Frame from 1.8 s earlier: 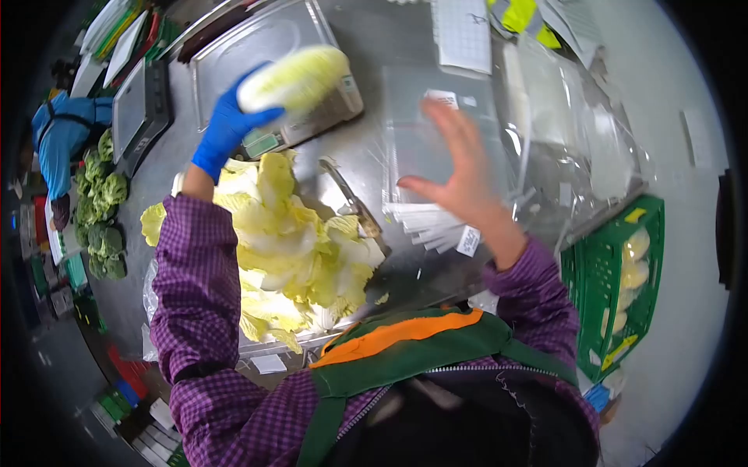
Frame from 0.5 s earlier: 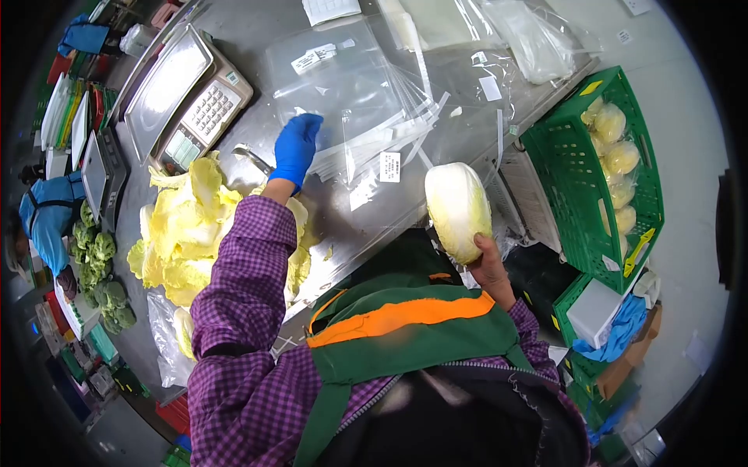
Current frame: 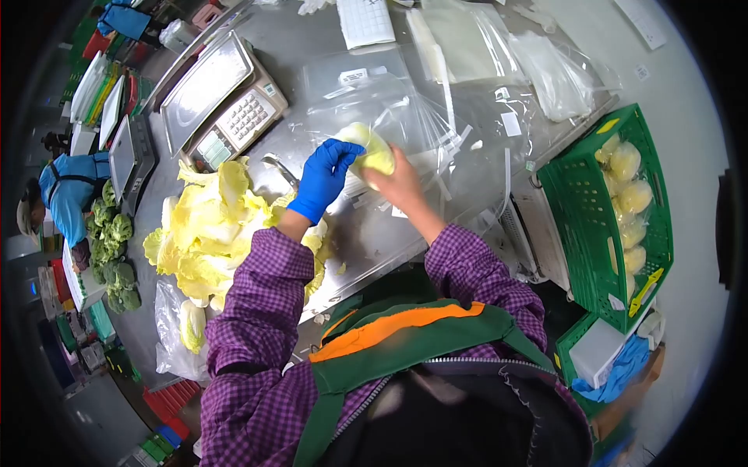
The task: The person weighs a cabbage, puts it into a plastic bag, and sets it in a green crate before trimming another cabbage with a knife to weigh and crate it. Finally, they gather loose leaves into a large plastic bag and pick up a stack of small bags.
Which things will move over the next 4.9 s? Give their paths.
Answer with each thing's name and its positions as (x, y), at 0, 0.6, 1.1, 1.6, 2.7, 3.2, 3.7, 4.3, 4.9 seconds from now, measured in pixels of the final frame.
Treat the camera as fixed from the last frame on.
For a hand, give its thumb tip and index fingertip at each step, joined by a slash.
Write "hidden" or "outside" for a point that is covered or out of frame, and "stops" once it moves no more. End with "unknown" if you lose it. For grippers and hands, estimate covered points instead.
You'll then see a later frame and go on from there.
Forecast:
pale trimmed napa cabbage: (368, 152) (340, 109) (365, 113) (369, 100) (373, 86) stops
clear labelled plastic bag: (368, 123) (342, 115) (372, 124) (379, 115) (379, 104) (380, 100) (383, 94) (375, 90) (369, 74)
left hand: (348, 156)/(354, 148) (323, 145)/(294, 120) (365, 158)/(322, 127) (365, 136)/(351, 116) (355, 150)/(362, 157) (339, 148)/(349, 117) (352, 144)/(361, 126) (333, 118)/(342, 113) (331, 82)/(339, 78)
right hand: (367, 169)/(390, 146) (375, 108)/(348, 112) (365, 126)/(382, 108) (384, 100)/(380, 102) (371, 175)/(377, 171) (458, 130)/(444, 104) (438, 118)/(433, 112) (417, 121)/(407, 117) (415, 80)/(415, 80)

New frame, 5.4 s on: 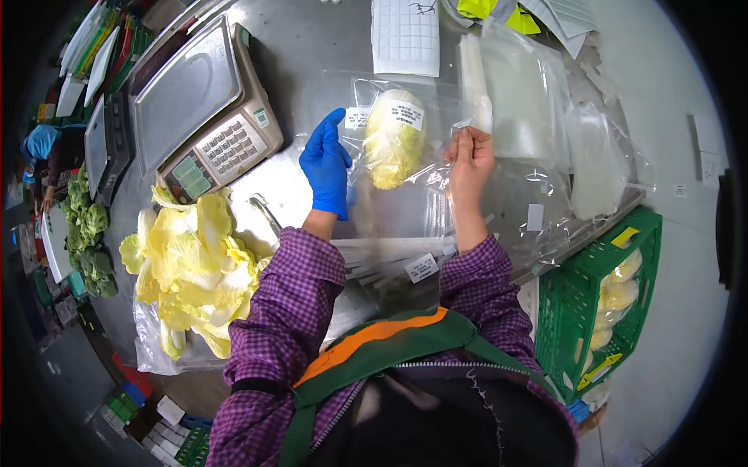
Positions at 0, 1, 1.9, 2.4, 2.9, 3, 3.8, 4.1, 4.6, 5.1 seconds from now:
pale trimmed napa cabbage: (394, 138) (382, 111) (640, 366) (611, 316) hidden hidden hidden hidden hidden hidden
clear labelled plastic bag: (397, 132) (392, 113) (642, 370) (612, 320) hidden hidden hidden hidden hidden hidden
large leafy napa cabbage: hidden hidden hidden hidden (174, 336) (174, 336) (163, 316) (173, 334) (148, 194) (174, 112)
small napa cabbage: (147, 225) (147, 225) (147, 225) (147, 225) (147, 225) (147, 225) (147, 225) (147, 225) (149, 228) (118, 220)
left hand: (332, 126)/(340, 114) (393, 138)/(373, 94) (400, 295)/(405, 278) (390, 338)/(401, 333) (343, 208)/(341, 184) (314, 255)/(298, 236) (171, 334)/(155, 325) (161, 353)/(174, 339) (137, 249)/(125, 238) (103, 218)/(100, 209)
right hand: (462, 132)/(461, 132) (485, 130)/(481, 128) (634, 365)/(640, 375) (623, 315)/(621, 331) (449, 283)/(449, 256) (390, 261)/(381, 236) (245, 283)/(241, 268) (165, 351)/(126, 339) (146, 218)/(145, 174) (181, 99)/(204, 68)

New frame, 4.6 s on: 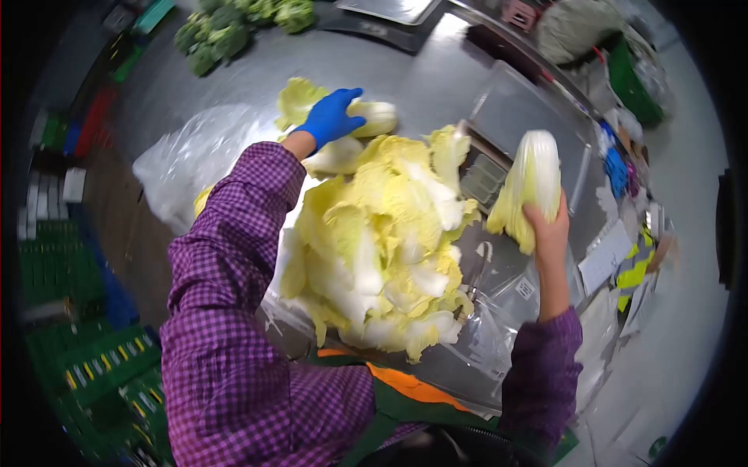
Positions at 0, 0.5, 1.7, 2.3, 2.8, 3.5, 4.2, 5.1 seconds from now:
large leafy napa cabbage: (529, 189) (551, 158) (550, 160) (562, 261) (519, 303) (434, 326) (415, 335) (399, 327)
small napa cabbage: (369, 118) (375, 73) (513, 123) stops
wooden-handled knife: (478, 274) (478, 274) (478, 274) (478, 274) (479, 284) (481, 299) (448, 380) (483, 385)
left hand: (363, 121)/(361, 93) (406, 63)/(393, 45) (505, 112)/(503, 106) (559, 301)/(569, 252) (514, 354)/(529, 294) (437, 367)/(460, 314) (419, 381)/(435, 325) (417, 319)/(424, 299)
right hand: (524, 206)/(544, 180) (577, 182)/(587, 183) (565, 158)/(588, 166) (546, 305)/(584, 271) (503, 330)/(512, 311) (478, 329)/(496, 315) (455, 376)/(465, 366) (475, 330)/(491, 303)

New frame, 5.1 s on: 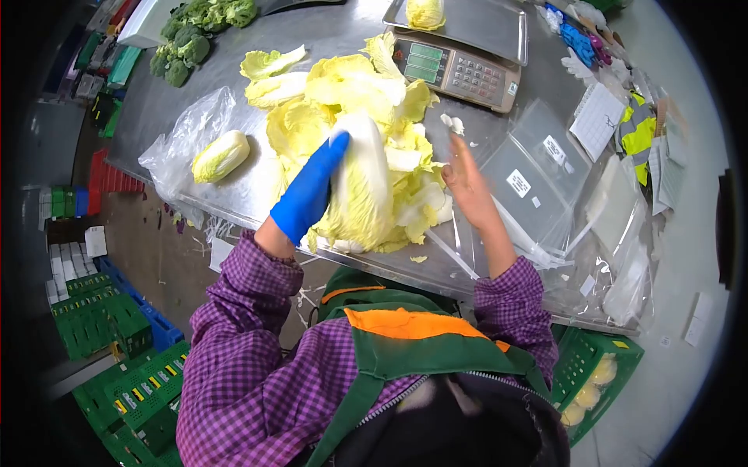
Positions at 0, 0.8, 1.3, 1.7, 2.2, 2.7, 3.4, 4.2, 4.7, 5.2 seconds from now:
large leafy napa cabbage: (358, 182) (491, 160) (461, 152) (423, 149) (321, 208) (339, 199) (300, 198) (296, 220) (482, 68) (494, 32)
pale yellow cabbage leaf: hidden hidden hidden (461, 142) (462, 134) (421, 171) hidden hidden hidden hidden
left hand: (341, 134)/(362, 136) (493, 130)/(493, 112) (459, 119)/(472, 121) (430, 146)/(408, 102) (298, 200)/(319, 167) (317, 193)/(324, 163) (271, 155)/(306, 137) (254, 190)/(346, 182) outside outside
right hand: (441, 169)/(453, 144) (527, 169)/(501, 148) (514, 163)/(514, 126) (459, 161)/(469, 125) (460, 124)/(449, 108) (354, 186)/(357, 157) (366, 151)/(380, 114) (395, 162)/(395, 132) (516, 71)/(480, 55) (490, 31)/(512, 21)

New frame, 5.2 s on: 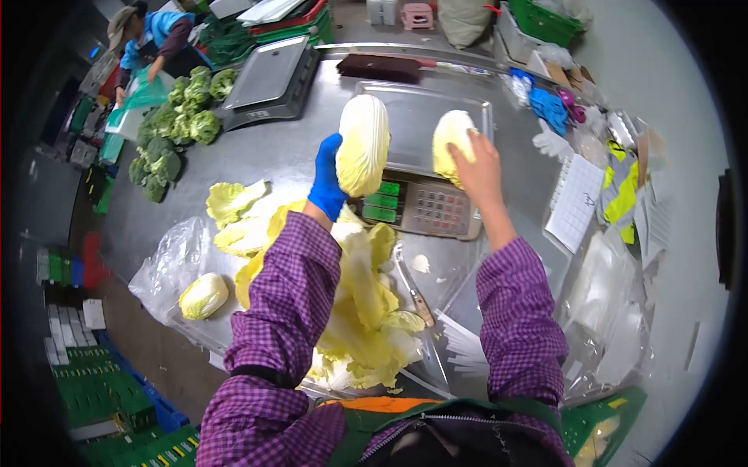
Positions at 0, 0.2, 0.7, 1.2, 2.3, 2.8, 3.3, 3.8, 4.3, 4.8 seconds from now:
large leafy napa cabbage: (455, 146) (458, 149) (460, 150) (460, 150) (554, 367) (502, 414) (503, 400) (487, 373) (499, 367) (499, 348)
small napa cabbage: (362, 145) (352, 170) (376, 162) (409, 143) stops
clear labelled plastic bag: hidden hidden hidden hidden (486, 321) (496, 313) (491, 306) (492, 330) (500, 312) (501, 326)
left hand: (333, 133)/(369, 125) (315, 168)/(364, 142) (376, 167)/(370, 117) (370, 123)/(363, 112) (474, 332)/(488, 317) (480, 366)/(488, 348) (476, 346)/(475, 340) (497, 386)/(504, 382) (479, 349)/(482, 328) (495, 372)/(514, 365)
right hand: (448, 155)/(473, 133) (472, 154)/(485, 139) (488, 154)/(496, 144) (510, 147)/(517, 146) (558, 388)/(551, 367) (495, 437)/(504, 414) (488, 426)/(518, 402) (482, 398)/(500, 379) (493, 389)/(517, 367) (487, 377)/(513, 363)

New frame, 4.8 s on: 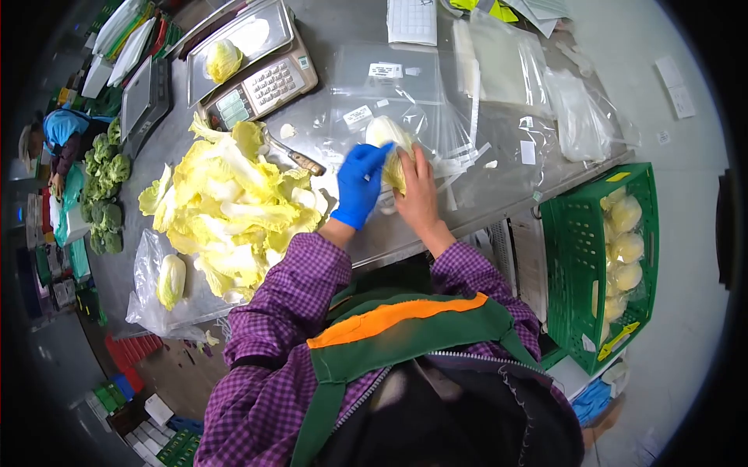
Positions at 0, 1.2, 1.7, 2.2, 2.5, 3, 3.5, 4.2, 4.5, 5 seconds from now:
large leafy napa cabbage: (392, 152) (408, 100) (404, 95) stops
small napa cabbage: (223, 61) (223, 61) (223, 61) (312, 84) (399, 168) (371, 113) (361, 94) (363, 105) stops
clear labelled plastic bag: (386, 134) (397, 114) (362, 94) (367, 98) (381, 97) (380, 101) (375, 107) (380, 128) (380, 127) (388, 121)
left hand: (383, 166)/(391, 145) (367, 180)/(376, 159) (353, 158)/(354, 145) (349, 145)/(349, 133) (369, 138)/(371, 118) (365, 155)/(369, 135) (347, 166)/(333, 144) (347, 186)/(356, 189) (338, 179)/(347, 182) (336, 171)/(343, 143)
right hand: (397, 185)/(401, 149) (399, 127)/(418, 94) (211, 86)/(227, 48) (319, 91)/(321, 67) (401, 183)/(404, 157) (384, 115)/(379, 116) (354, 124)/(364, 89) (368, 197)/(368, 188) (375, 216)/(381, 210) (449, 151)/(449, 135)

